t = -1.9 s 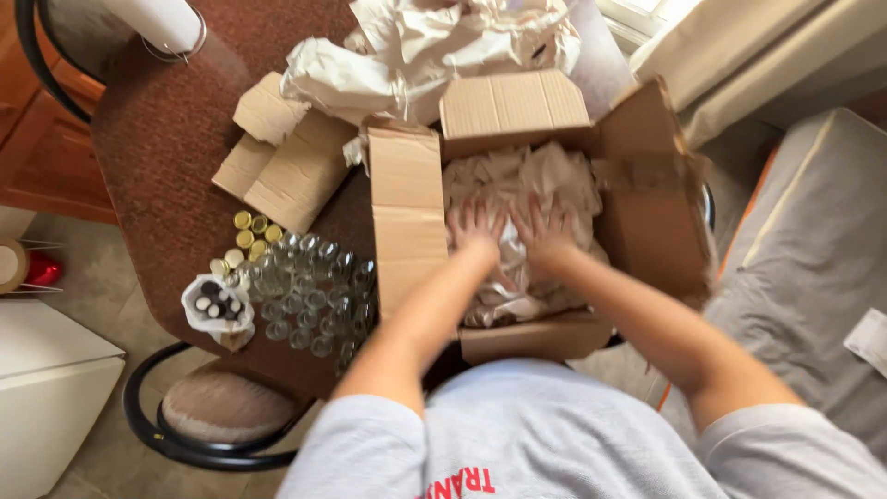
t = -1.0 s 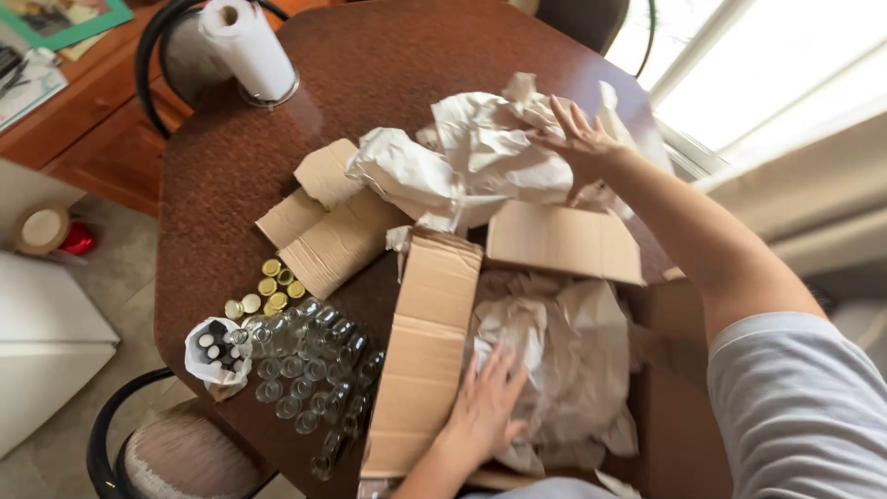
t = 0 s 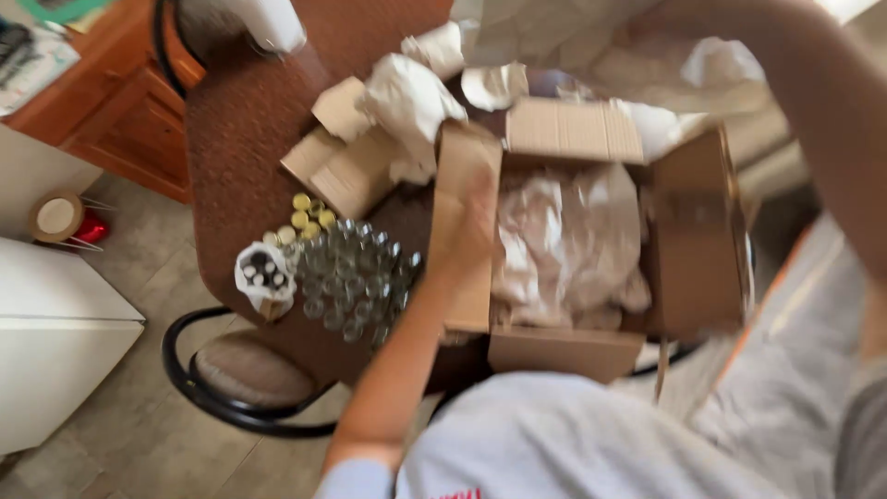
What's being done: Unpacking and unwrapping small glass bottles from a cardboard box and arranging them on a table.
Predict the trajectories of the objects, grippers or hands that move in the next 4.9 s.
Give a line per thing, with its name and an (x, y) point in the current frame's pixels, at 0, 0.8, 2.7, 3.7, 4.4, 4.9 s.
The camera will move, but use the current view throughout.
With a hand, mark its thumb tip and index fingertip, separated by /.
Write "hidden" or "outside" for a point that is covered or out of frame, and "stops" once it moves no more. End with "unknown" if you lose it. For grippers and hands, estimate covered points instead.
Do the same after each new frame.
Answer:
large crumpled packing paper sheet: (596, 42) (586, 261) (603, 272) (603, 272) (603, 272) hidden
crumpled packing paper wad: (409, 107) (409, 107) (409, 107) (409, 107) (492, 44) (600, 253)
small packing paper scrap: (649, 128) (649, 128) (566, 244) (557, 258) (557, 258) hidden
left hand: (507, 214)/(488, 173) (541, 295)/(567, 263) (601, 238)/(591, 207) (578, 330)/(579, 293) (579, 333)/(580, 292) (590, 321)/(591, 284)
right hand: (639, 84)/(654, 36) (587, 308)/(567, 252) unknown

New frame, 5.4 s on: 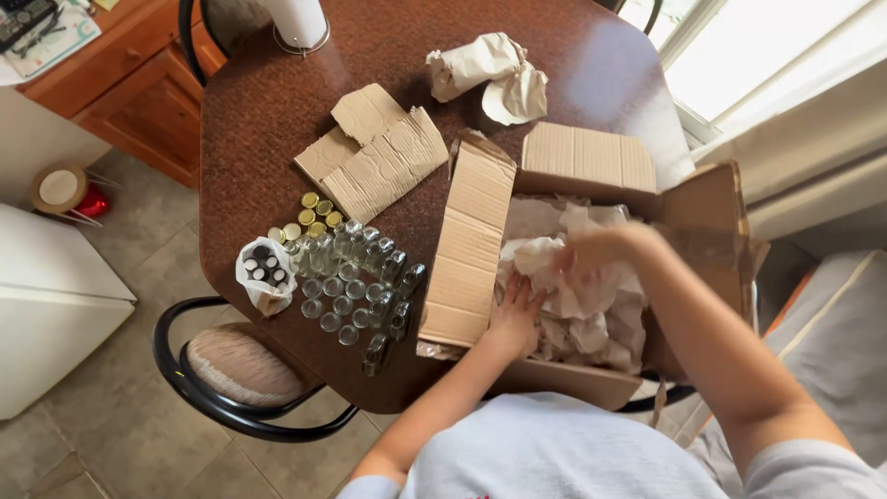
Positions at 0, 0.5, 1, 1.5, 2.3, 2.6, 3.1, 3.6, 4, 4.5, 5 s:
twisted two-lobed packing paper: (492, 76) (492, 76) (472, 21) (554, 60) (559, 246) (554, 240) (554, 240) hidden hidden hidden hidden
torn cardboard insert: (371, 152) (371, 152) (371, 152) (371, 152) (371, 152) (381, 144) (362, 65) (626, 277) (592, 268) (584, 254) (569, 246)
left hand: (544, 329)/(542, 292) (536, 328)/(542, 291) (534, 323)/(537, 286) (538, 325)/(542, 285) (367, 175)/(340, 156) (364, 172)/(337, 165) (384, 131)/(354, 117) (622, 362)/(597, 351) (573, 332)/(564, 264) (572, 355)/(543, 271) (569, 342)/(546, 287)
right hand: (571, 278)/(554, 277) (498, 93)/(491, 17) (498, 20)/(498, 13) (620, 43)/(622, 11) (545, 323)/(542, 269) (544, 328)/(544, 274) (543, 315)/(535, 255) (788, 289)/(741, 270) (584, 292)/(618, 248) (585, 282)/(639, 223) (577, 283)/(624, 214)

